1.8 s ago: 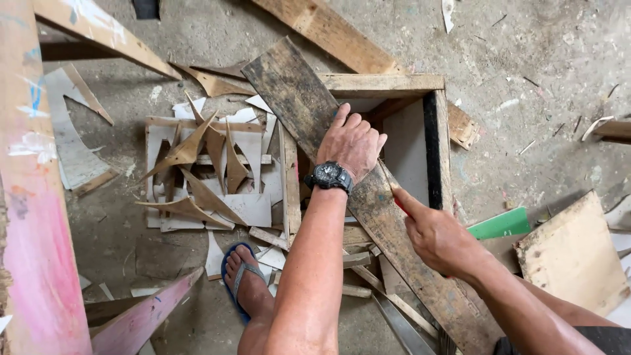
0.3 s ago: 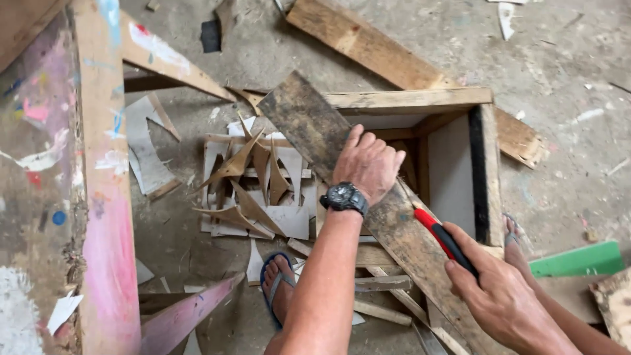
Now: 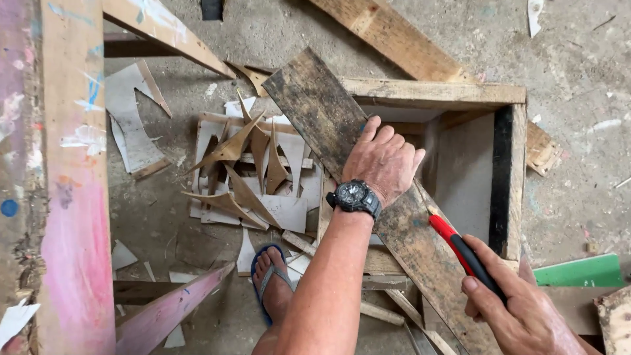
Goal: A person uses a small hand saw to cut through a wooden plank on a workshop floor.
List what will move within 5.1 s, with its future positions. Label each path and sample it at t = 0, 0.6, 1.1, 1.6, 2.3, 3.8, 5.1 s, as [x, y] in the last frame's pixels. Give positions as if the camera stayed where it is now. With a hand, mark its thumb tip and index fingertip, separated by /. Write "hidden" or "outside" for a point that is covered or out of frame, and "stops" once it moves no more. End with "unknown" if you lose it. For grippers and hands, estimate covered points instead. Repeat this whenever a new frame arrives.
small hand saw with red and black handle: [441, 226] [436, 222] [506, 294] [473, 268] [439, 238] [453, 258] hidden
right hand: [471, 279]/[466, 234] [446, 248]/[437, 208] [532, 346]/[506, 282] [490, 313]/[477, 253] [451, 269]/[442, 227] [465, 285]/[448, 239] unknown

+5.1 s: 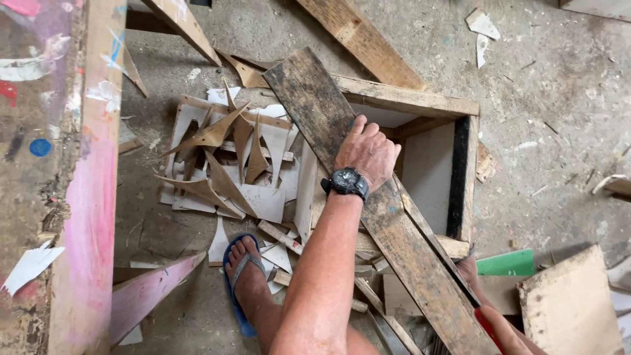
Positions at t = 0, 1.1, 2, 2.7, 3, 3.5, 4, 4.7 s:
small hand saw with red and black handle: hidden [405, 212] [408, 222] [407, 219] [441, 266] [405, 218] [464, 307] [465, 301]

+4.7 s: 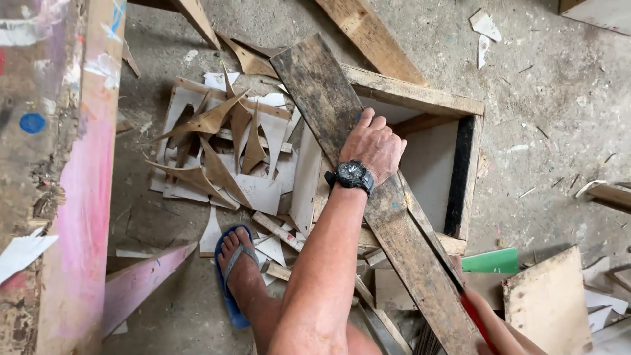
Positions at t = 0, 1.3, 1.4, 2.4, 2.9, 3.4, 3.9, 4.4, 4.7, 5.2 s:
small hand saw with red and black handle: [466, 301] [411, 219] [409, 220] [434, 256] [423, 237] [483, 331] [416, 228] [427, 252] [417, 227] [433, 266]
right hand: [474, 319]/[460, 267] [417, 235]/[410, 202] [415, 236]/[410, 204] [445, 299]/[426, 246] [426, 256]/[415, 224] outside/[479, 321] [422, 248]/[410, 219] [435, 276]/[425, 243] [424, 250]/[412, 218] [441, 291]/[427, 257]

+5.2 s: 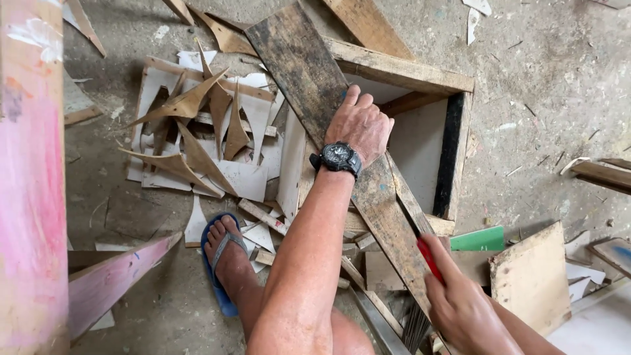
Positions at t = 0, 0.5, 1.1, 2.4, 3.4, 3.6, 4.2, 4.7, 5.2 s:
small hand saw with red and black handle: [424, 248] [428, 245] [404, 211] [410, 199] [413, 207] [415, 206] [413, 206] [411, 204] [422, 219]
left hand: [385, 120]/[377, 134] [379, 119]/[374, 135] [385, 119]/[374, 133] [378, 108]/[364, 125] [372, 111]/[366, 130] stops
right hand: [432, 272]/[418, 239] [436, 273]/[424, 229] [409, 225]/[399, 188] [420, 217]/[409, 182] [421, 225]/[407, 195] [422, 231]/[413, 193] [419, 221]/[409, 192] [424, 234]/[415, 194] unknown

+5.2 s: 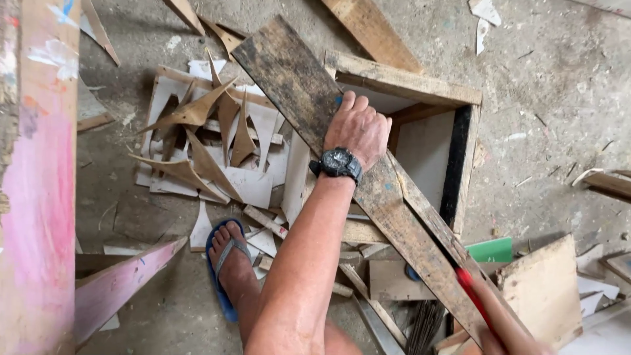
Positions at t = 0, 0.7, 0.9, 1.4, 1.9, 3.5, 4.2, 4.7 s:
small hand saw with red and black handle: [426, 233] [443, 256] [447, 262] [427, 235] [424, 226] hidden [466, 309] [424, 236]

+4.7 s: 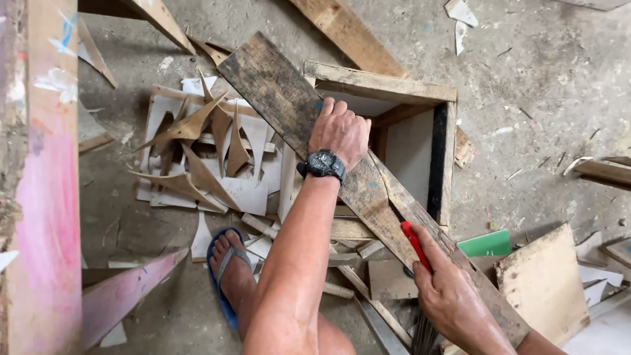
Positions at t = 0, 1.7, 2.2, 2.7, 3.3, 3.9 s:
small hand saw with red and black handle: [407, 230] [426, 267] [400, 228] [423, 261] [451, 300] [435, 277]
right hand: [421, 268]/[414, 224] [439, 309]/[428, 260] [408, 257]/[406, 215] unknown

